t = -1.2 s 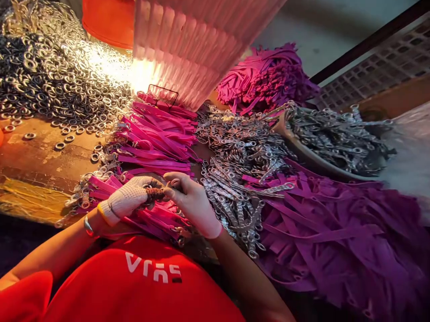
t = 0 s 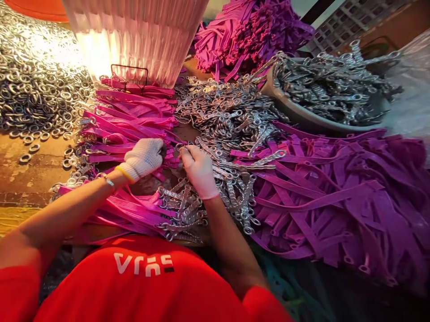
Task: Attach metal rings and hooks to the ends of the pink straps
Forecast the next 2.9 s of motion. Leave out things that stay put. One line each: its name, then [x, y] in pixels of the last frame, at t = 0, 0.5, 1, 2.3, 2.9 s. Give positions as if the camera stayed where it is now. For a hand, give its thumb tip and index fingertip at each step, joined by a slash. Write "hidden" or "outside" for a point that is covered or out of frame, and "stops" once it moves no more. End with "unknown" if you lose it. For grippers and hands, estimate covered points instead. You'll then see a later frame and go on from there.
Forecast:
small bunch of metal rings: [163, 152] [169, 154] [135, 200] [139, 200] [136, 208]
pink strap: [173, 150] [174, 166] [145, 195] [149, 202] [141, 208]
metal hook: hidden hidden hidden [181, 171] [142, 205]
left hand: [162, 157]/[163, 158] [167, 157]/[168, 158] [148, 196]/[142, 202] [152, 187]/[152, 191] [147, 198]/[150, 197]
right hand: [183, 151]/[178, 157] [184, 169]/[178, 162] [152, 195]/[149, 191] [186, 173]/[184, 172] [146, 205]/[138, 198]

